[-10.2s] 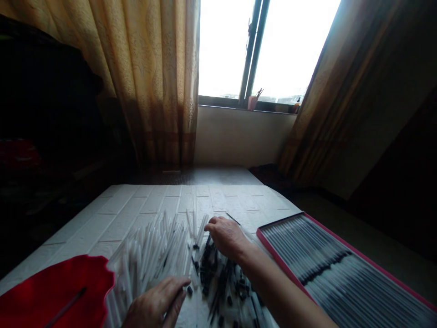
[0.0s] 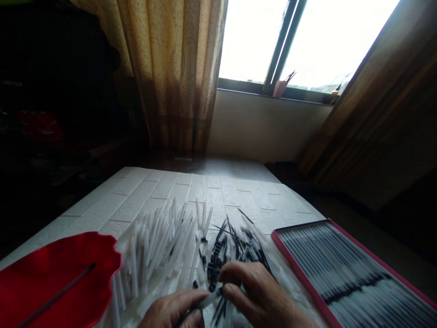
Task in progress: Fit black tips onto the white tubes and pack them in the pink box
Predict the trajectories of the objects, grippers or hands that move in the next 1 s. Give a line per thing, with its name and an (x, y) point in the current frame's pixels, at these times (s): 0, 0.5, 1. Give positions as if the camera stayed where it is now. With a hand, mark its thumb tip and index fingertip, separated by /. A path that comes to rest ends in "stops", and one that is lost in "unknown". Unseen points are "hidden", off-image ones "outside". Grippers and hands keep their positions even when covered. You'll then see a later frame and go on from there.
translucent white pen tube: (203, 302) (204, 301) (204, 275)
small black pen tip: (221, 291) (219, 291) (237, 273)
right hand: (225, 288)/(222, 294) (222, 291)/(220, 295) (237, 274)/(234, 276)

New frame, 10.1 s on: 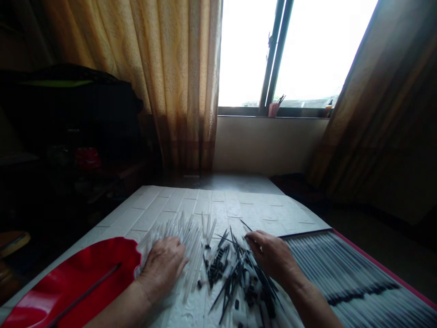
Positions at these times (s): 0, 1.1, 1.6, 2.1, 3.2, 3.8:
translucent white pen tube: hidden hidden hidden (211, 231) (205, 252) (209, 257)
thin black pen refill: hidden (228, 230) (170, 305) (235, 223) (234, 246) (232, 251)
left hand: (182, 257)/(182, 260) (221, 253)/(221, 241) (230, 241)/(229, 231) (213, 236)/(217, 234) (198, 259)/(207, 249) (200, 262)/(210, 255)
right hand: (249, 238)/(246, 243) (246, 246)/(241, 246) (206, 302)/(193, 300) (254, 243)/(247, 241) (258, 242)/(251, 244) (254, 245)/(247, 248)

